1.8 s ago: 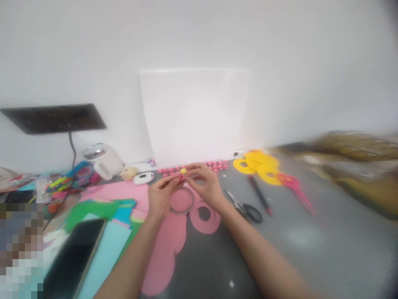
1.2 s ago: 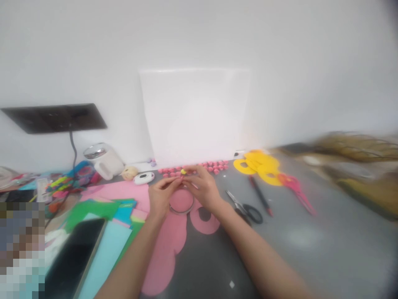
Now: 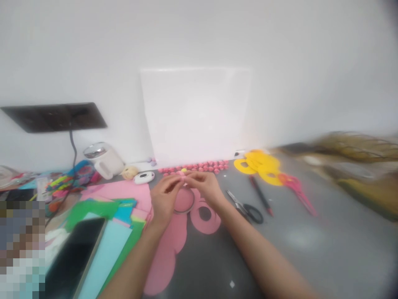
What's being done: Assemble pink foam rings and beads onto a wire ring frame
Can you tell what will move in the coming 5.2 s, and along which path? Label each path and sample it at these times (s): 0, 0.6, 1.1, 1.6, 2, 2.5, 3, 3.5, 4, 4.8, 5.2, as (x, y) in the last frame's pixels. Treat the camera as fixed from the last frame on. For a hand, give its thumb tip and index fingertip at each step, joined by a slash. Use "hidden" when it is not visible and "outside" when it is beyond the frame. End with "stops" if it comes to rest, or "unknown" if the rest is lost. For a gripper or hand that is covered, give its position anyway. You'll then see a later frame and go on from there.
right hand: (185, 179)/(184, 182) (185, 178)/(185, 180) (185, 177)/(182, 179) (186, 179)/(184, 173) (183, 183)/(183, 175) (183, 182)/(183, 177) (185, 178)/(185, 175) (185, 179)/(188, 179) (185, 182)/(187, 180) stops

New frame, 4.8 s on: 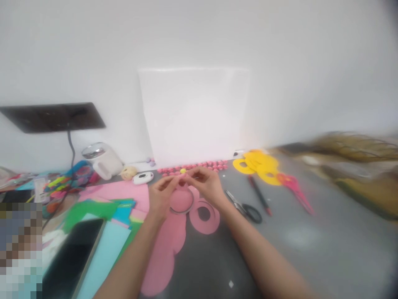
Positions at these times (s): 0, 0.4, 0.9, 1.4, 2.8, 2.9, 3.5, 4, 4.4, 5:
left hand: (180, 178)/(181, 176) (180, 179)/(180, 178) (182, 181)/(182, 180) (187, 186)/(187, 185) (184, 186)/(187, 182) (183, 183)/(177, 173) (182, 181)/(180, 174) (179, 186)/(182, 174) (182, 187)/(188, 181) (183, 186)/(188, 176)

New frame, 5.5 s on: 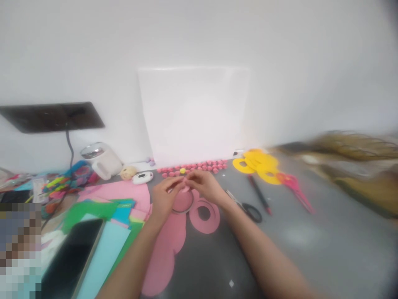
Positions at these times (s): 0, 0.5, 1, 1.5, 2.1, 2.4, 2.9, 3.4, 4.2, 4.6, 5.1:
left hand: (184, 182)/(184, 179) (185, 183)/(184, 178) (183, 181)/(179, 173) (182, 181)/(178, 174) (183, 181)/(179, 174) (184, 181)/(178, 171) (183, 183)/(179, 171) (187, 183)/(183, 173) (182, 179)/(183, 175) (185, 184)/(185, 179) (186, 184)/(186, 182)

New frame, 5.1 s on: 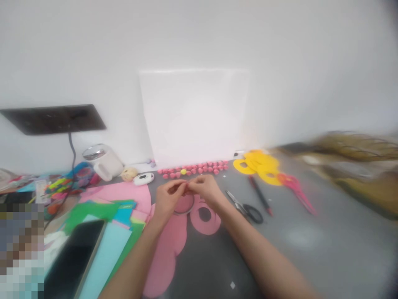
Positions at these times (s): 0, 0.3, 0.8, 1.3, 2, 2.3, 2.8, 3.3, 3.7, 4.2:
small rolled pink paper flower: (187, 184) (187, 184) (188, 183) (188, 184) (180, 180) (178, 179) (180, 181) (177, 179) (183, 181) (183, 182)
left hand: (187, 185)/(187, 183) (180, 177)/(184, 179) (188, 185)/(187, 181) (188, 184)/(187, 181) (179, 178)/(179, 176) (177, 176)/(179, 176) (179, 179)/(178, 179) (176, 178)/(176, 177) (183, 182)/(181, 178) (185, 186)/(181, 179)
right hand: (189, 187)/(189, 190) (186, 182)/(196, 188) (193, 186)/(192, 189) (191, 186)/(189, 188) (184, 185)/(185, 186) (186, 183)/(187, 184) (184, 184)/(186, 185) (184, 188)/(183, 186) (186, 186)/(178, 179) (185, 183)/(180, 178)

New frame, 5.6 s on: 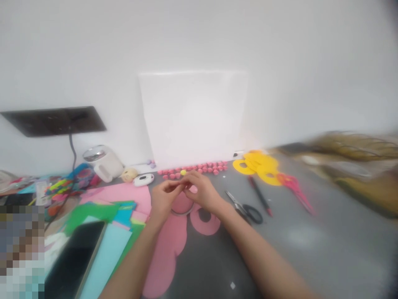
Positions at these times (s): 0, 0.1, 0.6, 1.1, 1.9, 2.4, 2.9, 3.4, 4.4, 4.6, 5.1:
left hand: (185, 185)/(183, 182) (184, 184)/(182, 182) (182, 182)/(182, 183) (181, 182)/(180, 185) (179, 182)/(177, 179) (182, 183)/(179, 177) (181, 183)/(179, 177) (182, 182)/(180, 179) (178, 180)/(177, 178) stops
right hand: (188, 189)/(181, 187) (188, 188)/(180, 186) (186, 186)/(178, 181) (184, 187)/(177, 174) (184, 183)/(182, 176) (185, 181)/(181, 179) (186, 179)/(180, 180) (187, 180)/(182, 179) (187, 180)/(183, 182) (188, 180)/(184, 182) (189, 205)/(187, 203)

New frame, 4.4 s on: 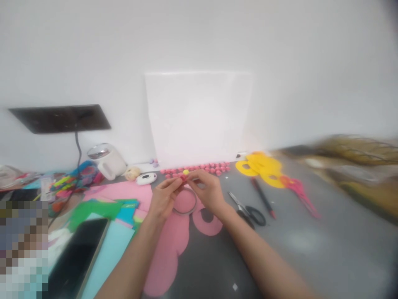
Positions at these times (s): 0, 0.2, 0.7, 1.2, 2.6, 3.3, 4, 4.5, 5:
small rolled pink paper flower: (184, 179) (184, 179) (182, 178) (180, 177) (174, 175) (174, 176) (175, 176) (176, 176) (185, 183)
thin ring-shaped tape roll: (185, 201) (185, 201) (183, 200) (185, 189) (179, 189) (180, 190) (180, 189) (182, 191) (186, 210)
black-handled scissors: (248, 211) (248, 211) (248, 211) (248, 211) (246, 218) (224, 216) (193, 208) (204, 202) (231, 224)
left hand: (181, 180)/(180, 177) (182, 180)/(181, 176) (181, 179)/(180, 177) (181, 180)/(181, 177) (176, 178)/(174, 175) (177, 178)/(176, 176) (177, 178)/(176, 176) (179, 178)/(178, 177) (191, 184)/(189, 184)
right hand: (190, 180)/(186, 182) (191, 179)/(187, 182) (192, 205)/(189, 203) (193, 192)/(190, 191) (252, 223)/(239, 210) (229, 220)/(219, 204) (199, 211)/(190, 194) (211, 206)/(201, 190) (233, 218)/(223, 216)

